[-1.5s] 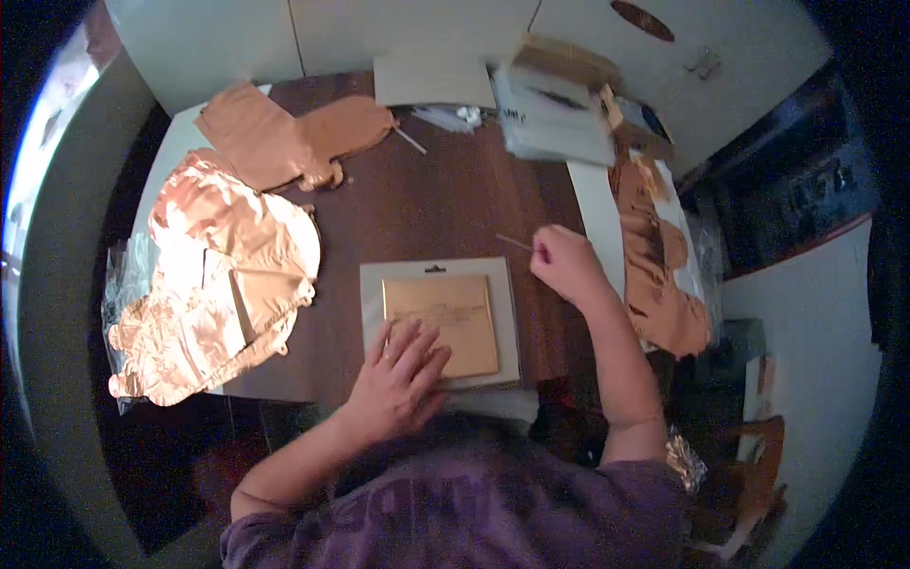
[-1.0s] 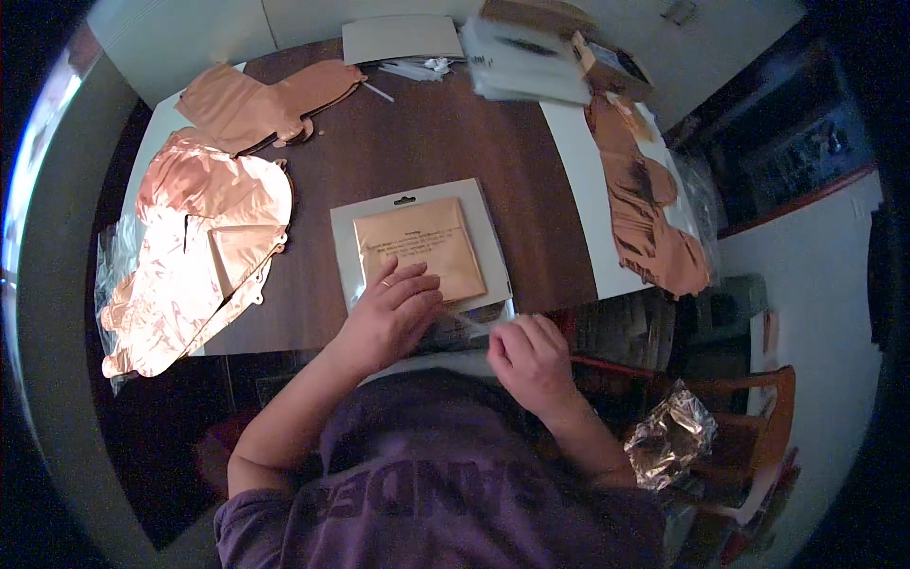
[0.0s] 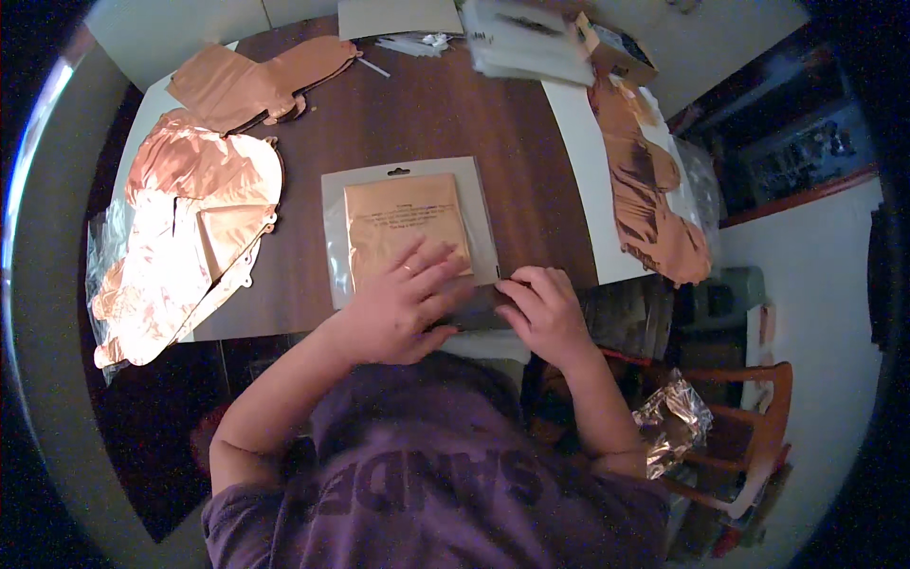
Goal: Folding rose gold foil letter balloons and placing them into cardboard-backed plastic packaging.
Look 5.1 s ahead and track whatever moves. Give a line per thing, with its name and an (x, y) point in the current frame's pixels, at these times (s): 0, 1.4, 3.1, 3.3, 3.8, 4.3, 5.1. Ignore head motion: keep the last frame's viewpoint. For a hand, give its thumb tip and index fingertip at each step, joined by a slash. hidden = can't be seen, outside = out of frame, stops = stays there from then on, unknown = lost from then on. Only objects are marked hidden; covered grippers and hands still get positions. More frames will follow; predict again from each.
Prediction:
clear package with cardboard backing and folded balloons: (407, 230) (407, 231) (411, 230) (412, 231) (412, 231) (418, 253) (452, 322)
left hand: (442, 324)/(461, 284) (450, 332)/(469, 290) (284, 394)/(273, 391) (255, 402)/(242, 394) (300, 396)/(282, 366) (357, 322)/(346, 316) (407, 381)/(433, 350)
right hand: (499, 305)/(506, 284) (505, 309)/(510, 304) (485, 314)/(490, 308) (513, 316)/(520, 310) (496, 330)/(491, 275) (489, 304)/(500, 294) (565, 318)/(576, 293)

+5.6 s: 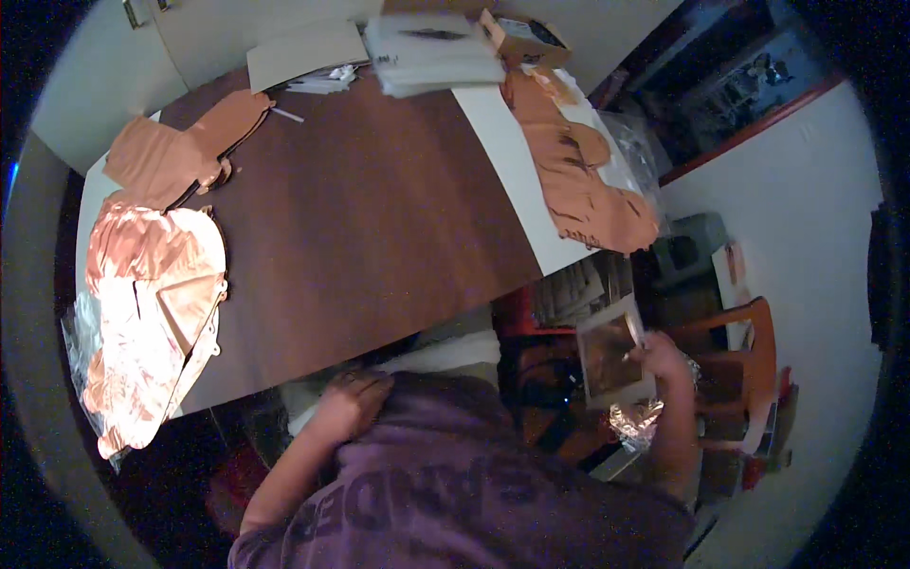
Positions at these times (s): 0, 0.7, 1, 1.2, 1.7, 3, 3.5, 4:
rose gold letter A balloon: (149, 306) (149, 306) (145, 316) (149, 312) (153, 311) (172, 266) (357, 188) (361, 224)
left hand: (381, 402)/(392, 382) (227, 401)/(213, 381) (192, 397)/(176, 377) (196, 395)/(182, 369) (167, 425)/(158, 403) (166, 347)/(140, 318) (254, 254)/(237, 207) (280, 186)/(274, 183)
right hand: (624, 356)/(631, 347) (568, 237)/(570, 225) (530, 314)/(539, 307) (420, 336)/(425, 330) (205, 319)/(193, 302) (230, 263)/(203, 277) (442, 202)/(426, 206) (425, 214)/(421, 173)

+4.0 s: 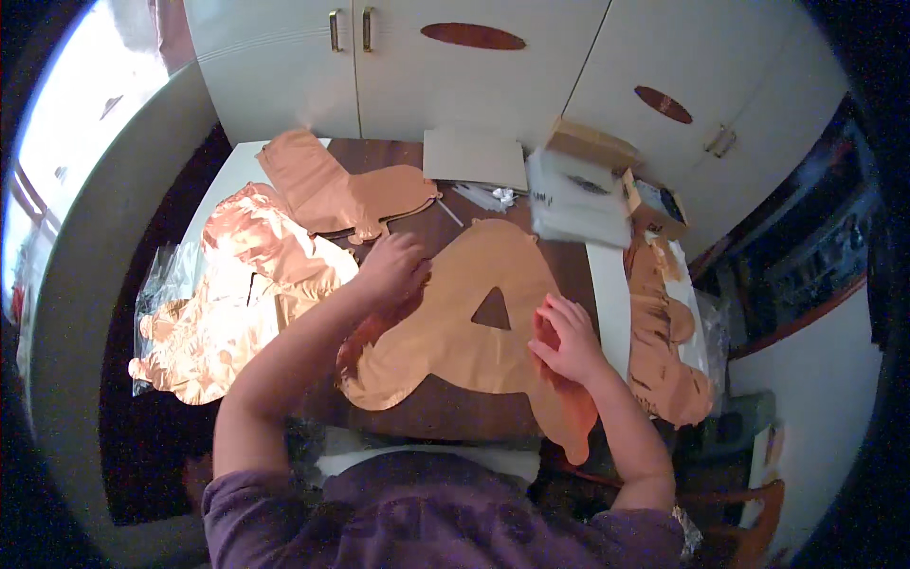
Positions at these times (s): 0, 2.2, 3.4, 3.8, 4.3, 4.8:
rose gold letter A balloon: (472, 327) (458, 351) stops
long rose gold letter balloon with side lobe: (658, 339) (692, 324) (494, 325) stops
left hand: (425, 271)/(420, 264) (555, 305)/(565, 278) (347, 228)/(351, 221) (370, 223)/(372, 217) (364, 209)/(365, 210) (363, 220)/(358, 216)
right hand: (533, 344)/(542, 309) (686, 292)/(676, 287) (385, 239)/(383, 230) (382, 222)/(383, 219) (386, 237)/(388, 232) (373, 207)/(376, 205)

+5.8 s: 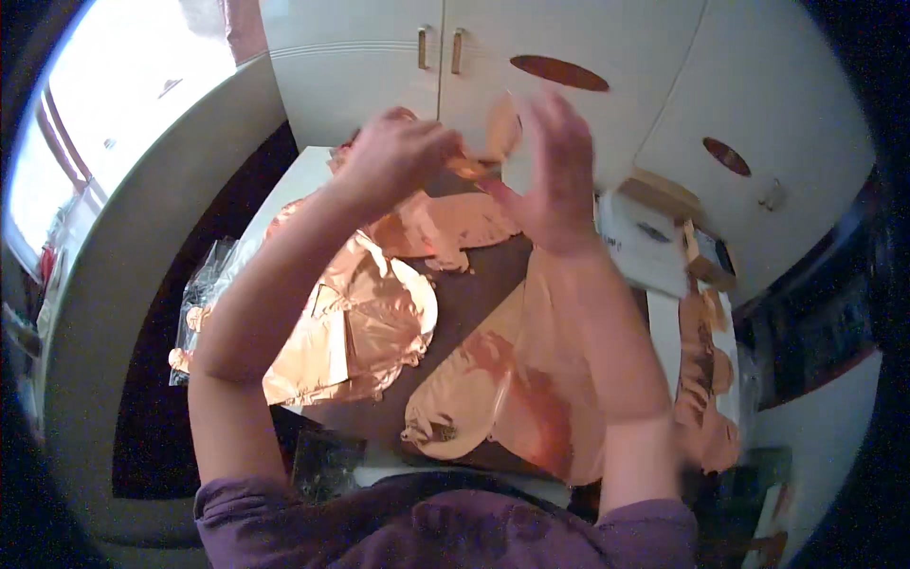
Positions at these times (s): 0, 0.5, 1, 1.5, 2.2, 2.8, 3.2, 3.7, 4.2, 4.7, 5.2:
rose gold letter L balloon: (462, 164) (500, 179) (631, 234) (569, 357) (547, 379) (548, 384) (550, 388) (551, 388) (550, 386) (547, 386) (540, 385)
left hand: (438, 152)/(445, 144) (401, 234)/(400, 226) (371, 178)/(367, 178) (444, 301)/(458, 269) (499, 371)/(513, 343) (501, 388)/(517, 357) (540, 402)/(555, 381) (547, 408)/(565, 390) (544, 409)/(562, 391) (544, 410)/(568, 393) (531, 410)/(569, 386)
right hand: (490, 170)/(522, 113) (534, 161)/(536, 162) (680, 225)/(675, 212) (592, 445)/(594, 425) (547, 496)/(557, 481) (593, 464)/(585, 464) (593, 458)/(587, 458) (593, 458)/(588, 456) (592, 458)/(590, 454) (600, 455)/(602, 453) (554, 468)/(557, 458)

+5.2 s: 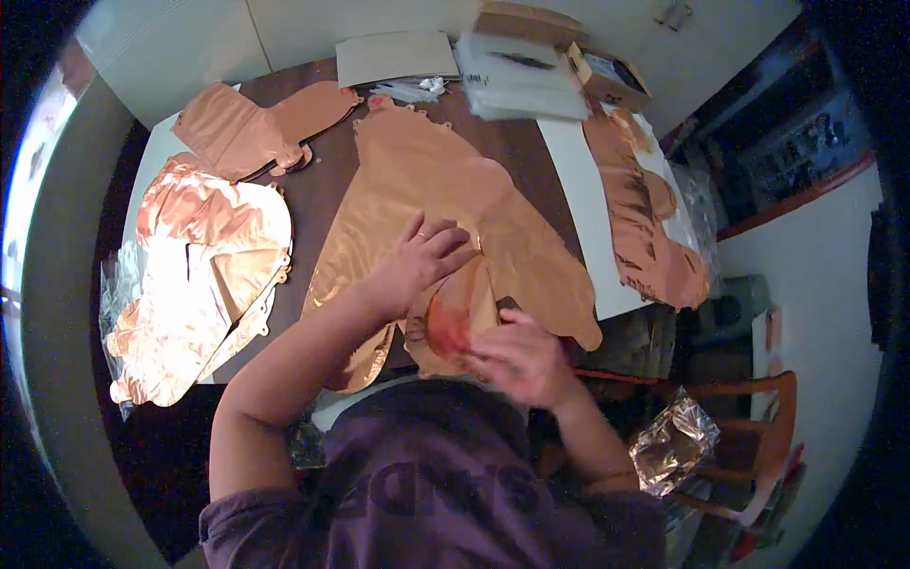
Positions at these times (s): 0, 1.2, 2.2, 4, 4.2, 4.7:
long rose gold letter balloon with side lobe: hidden hidden (493, 193) (462, 205) stops
left hand: (444, 287)/(476, 248) (465, 295)/(488, 266) (453, 290)/(433, 223) (388, 293)/(366, 236) (384, 291)/(366, 234) (402, 271)/(397, 208)
right hand: (487, 348)/(485, 335) (488, 313)/(489, 270) (497, 181)/(517, 168) (486, 217)/(477, 180) (482, 216)/(473, 181) (475, 215)/(468, 178)

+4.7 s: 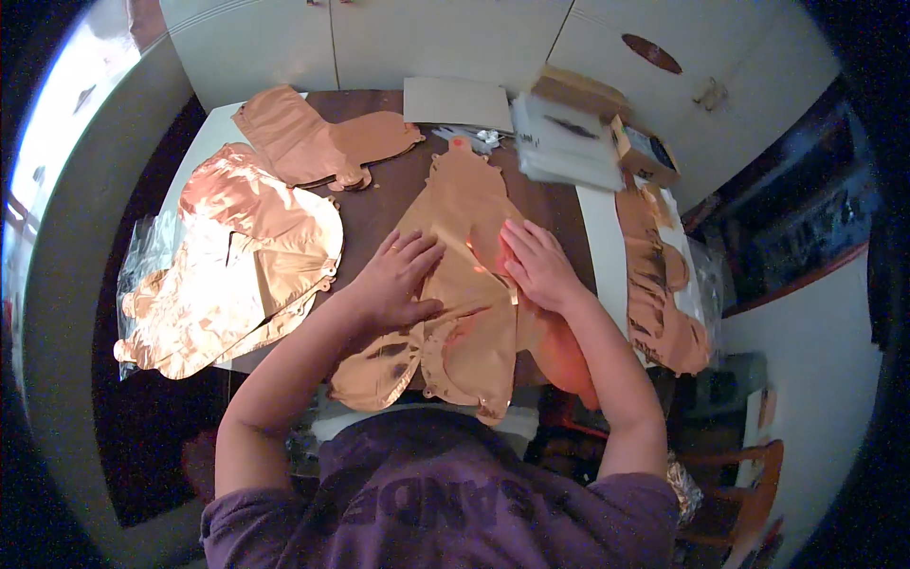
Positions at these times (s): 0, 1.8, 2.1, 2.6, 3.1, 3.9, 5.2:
rose gold letter A balloon: (412, 313) (460, 297) (457, 302) (453, 298) (447, 306) (445, 310) (446, 297)
left hand: (435, 304)/(440, 245) (471, 301)/(477, 256) (472, 303)/(477, 257) (458, 285)/(476, 252) (461, 278)/(470, 246) (461, 282)/(466, 245) (473, 223)/(468, 191)
right hand: (507, 265)/(507, 230) (561, 316)/(579, 313) (561, 318)/(578, 315) (512, 276)/(517, 253) (479, 285)/(496, 241) (478, 315)/(491, 265) (493, 283)/(504, 238)

